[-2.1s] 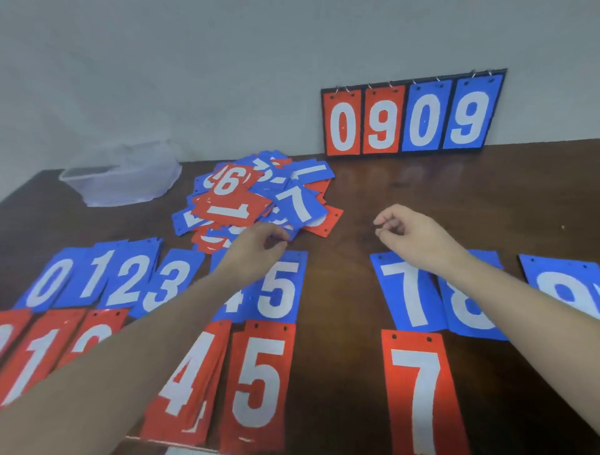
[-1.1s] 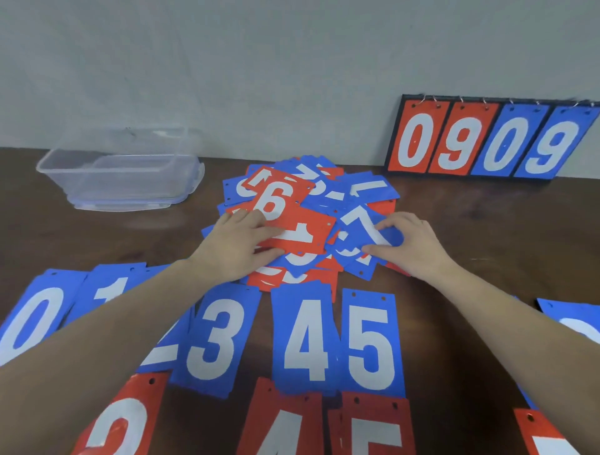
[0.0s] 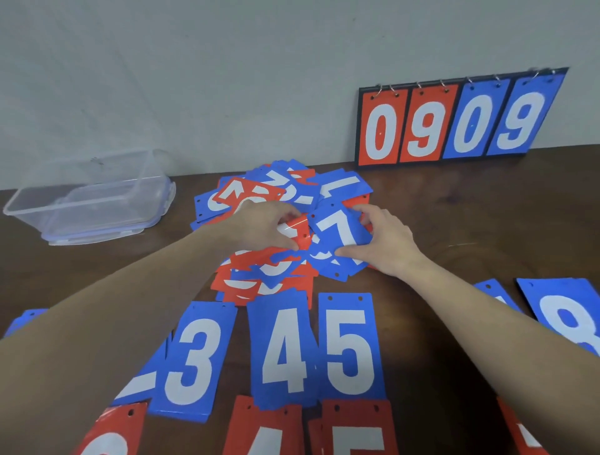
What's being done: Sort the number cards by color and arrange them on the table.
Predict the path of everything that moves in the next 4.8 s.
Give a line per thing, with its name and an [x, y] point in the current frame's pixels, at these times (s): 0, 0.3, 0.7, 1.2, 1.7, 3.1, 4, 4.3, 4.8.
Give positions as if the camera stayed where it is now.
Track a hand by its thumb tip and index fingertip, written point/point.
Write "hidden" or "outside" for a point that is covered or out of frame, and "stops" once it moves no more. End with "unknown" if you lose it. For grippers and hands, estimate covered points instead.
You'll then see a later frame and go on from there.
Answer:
red number 1 card: [291, 228] [300, 202] [281, 212] [143, 323] outside hidden [30, 438] stops
blue number 7 card: [339, 235] [355, 228] [370, 216] [277, 280] [149, 398] [570, 358] [541, 345] [512, 351] [512, 351]
left hand: [297, 243]/[297, 219] [318, 213]/[302, 190] [266, 189]/[275, 167] [122, 306]/[118, 281] outside [363, 322]/[379, 324] [380, 316]/[394, 319] [299, 286]/[309, 283] [233, 255]/[229, 237]
right hand: [334, 251]/[354, 206] [354, 233]/[372, 196] [378, 214]/[382, 205] [287, 278]/[279, 240] [179, 357]/[165, 305] [544, 304]/[540, 276] [485, 321]/[465, 303] [435, 303]/[421, 286] [344, 262]/[334, 258]

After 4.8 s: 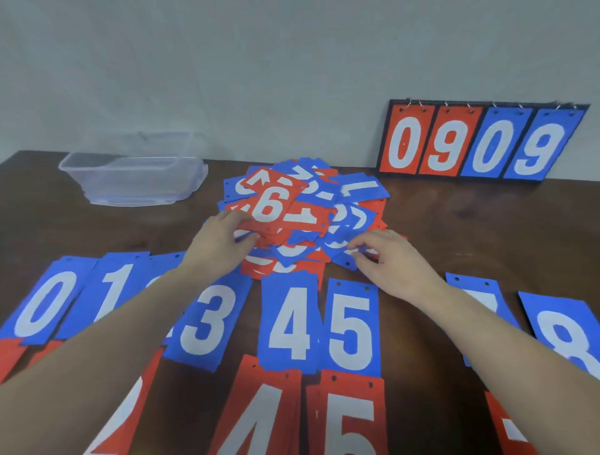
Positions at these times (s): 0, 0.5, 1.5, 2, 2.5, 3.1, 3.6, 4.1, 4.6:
red number 9 card: [271, 204] [271, 203] [278, 207] [285, 212] [293, 258] [131, 383] outside outside [215, 389]
red number 1 card: [303, 218] [300, 218] [346, 225] [372, 225] [398, 236] [313, 313] [94, 392] [61, 392] [59, 395]
left hand: [255, 233]/[253, 217] [280, 223]/[257, 197] [272, 222]/[265, 196] [279, 236]/[249, 175] [263, 269]/[252, 248] [87, 397]/[83, 369] outside outside [180, 341]/[194, 322]
right hand: [356, 253]/[347, 249] [312, 226]/[312, 211] [349, 246]/[360, 209] [384, 230]/[385, 228] [414, 260]/[417, 257] [335, 294]/[326, 282] [96, 353]/[95, 333] [53, 367]/[67, 330] [324, 298]/[319, 288]

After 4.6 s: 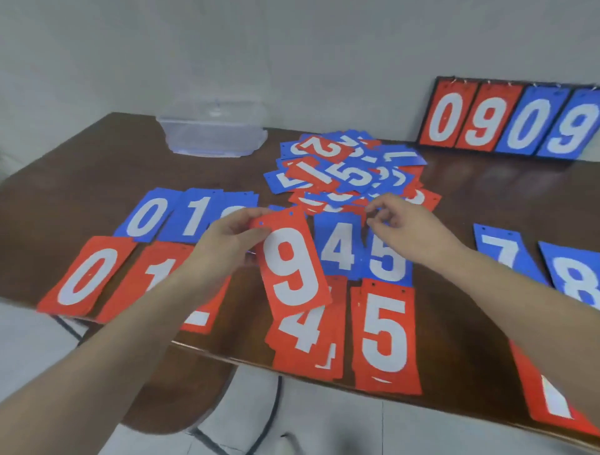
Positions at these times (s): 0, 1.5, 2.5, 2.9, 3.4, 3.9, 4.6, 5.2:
red number 9 card: [291, 263] outside hidden hidden hidden hidden hidden hidden
red number 1 card: [313, 173] [313, 173] [313, 173] [308, 180] [305, 183] [308, 186] [256, 178] [133, 265]
blue number 5 card: [350, 174] [350, 174] [350, 174] [354, 180] [363, 184] [374, 189] [360, 183] [280, 223]
left hand: [266, 229]/[277, 217] outside [310, 188]/[311, 175] [302, 184]/[302, 177] [307, 190]/[309, 165] [307, 192]/[303, 173] [249, 169]/[256, 153] [136, 247]/[144, 215]
right hand: [371, 220]/[367, 213] outside [382, 201]/[376, 188] [369, 192]/[369, 190] [359, 191]/[376, 168] [367, 191]/[385, 172] [368, 173]/[376, 156] [283, 225]/[298, 175]

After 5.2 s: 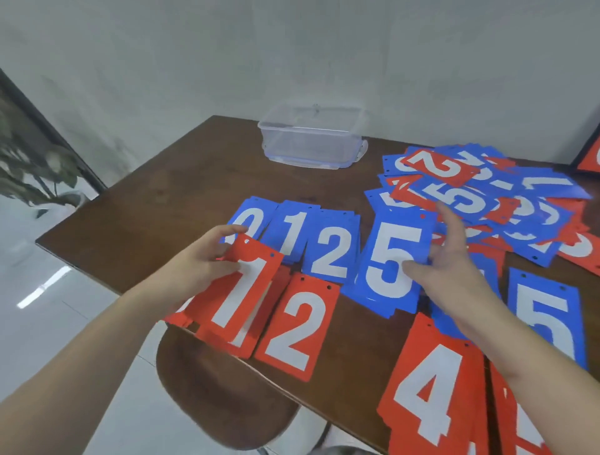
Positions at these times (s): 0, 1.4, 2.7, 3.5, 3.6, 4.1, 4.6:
red number 1 card: [236, 286] [261, 277] stops
blue number 5 card: [396, 260] [539, 308] [532, 337] stops
blue number 5 card: [455, 197] [455, 197] [449, 209] [450, 208] [451, 208] [472, 196] [498, 257]
blue number 7 card: hidden hidden [515, 188] [526, 202] [533, 201] [588, 203] [552, 240]
left hand: [239, 266]/[251, 233] [429, 267]/[438, 251] [455, 211]/[443, 200] [455, 218]/[449, 190] [457, 218]/[449, 189] [473, 208]/[478, 166] [520, 287]/[547, 229]
right hand: [401, 263]/[428, 205] [569, 295]/[583, 262] [516, 197]/[516, 183] [524, 212]/[543, 191] [533, 215]/[559, 187] outside [573, 268]/[564, 267]

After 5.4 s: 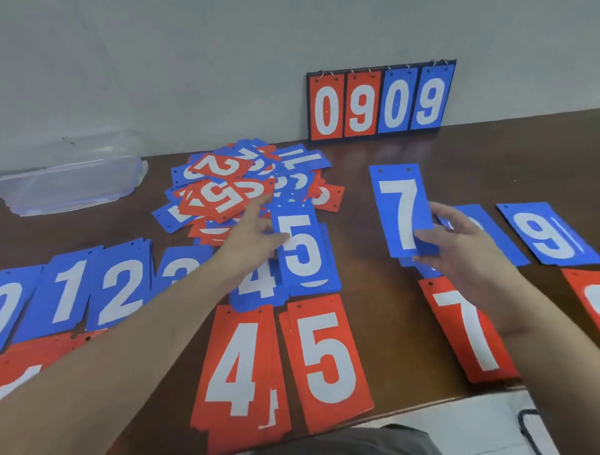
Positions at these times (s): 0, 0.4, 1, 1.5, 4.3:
blue number 5 card: [299, 244] [308, 255] stops
blue number 7 card: [401, 211] [450, 215] [415, 235] [410, 235] [410, 235]
red number 5 card: [220, 197] [220, 197] [220, 197] [220, 197] [224, 171]
red number 0 card: [251, 190] [251, 190] [251, 190] [251, 190] [322, 172]
left hand: [289, 231]/[277, 197] [296, 247]/[290, 202] [298, 239]/[288, 208] [250, 217]/[239, 193] [226, 163]/[227, 157]
right hand: [416, 231]/[418, 209] [470, 217]/[466, 225] [424, 233]/[431, 207] [345, 204]/[342, 195] [336, 149]/[336, 151]

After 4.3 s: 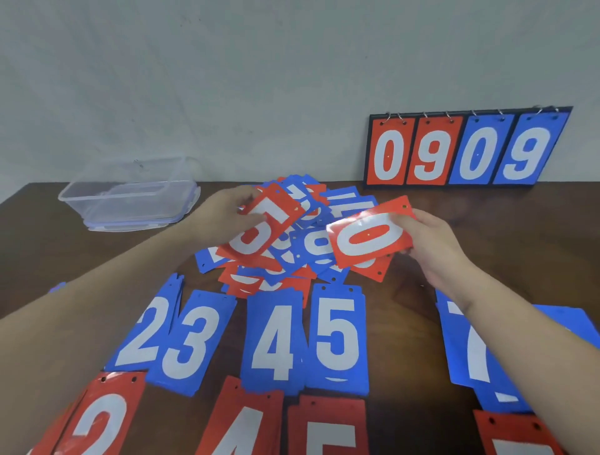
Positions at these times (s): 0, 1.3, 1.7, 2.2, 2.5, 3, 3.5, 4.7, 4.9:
red number 5 card: [262, 223] [323, 453] [337, 446] stops
red number 0 card: [370, 234] [382, 308] [330, 314] [53, 375] outside outside stops
blue number 6 card: [317, 244] [317, 244] [317, 244] [317, 244] [317, 244] [317, 244] [317, 244] [334, 237] [340, 230]
left hand: [265, 215]/[267, 209] [325, 433]/[326, 398] [260, 418]/[255, 385] outside outside outside [189, 284]/[191, 272] [296, 258]/[284, 223] [293, 256]/[285, 229]
right hand: [391, 211]/[391, 210] [422, 292]/[410, 281] [365, 294]/[352, 283] [69, 357]/[58, 348] outside [31, 346]/[20, 332] [272, 256]/[266, 248] [325, 248]/[339, 215] [328, 246]/[351, 205]

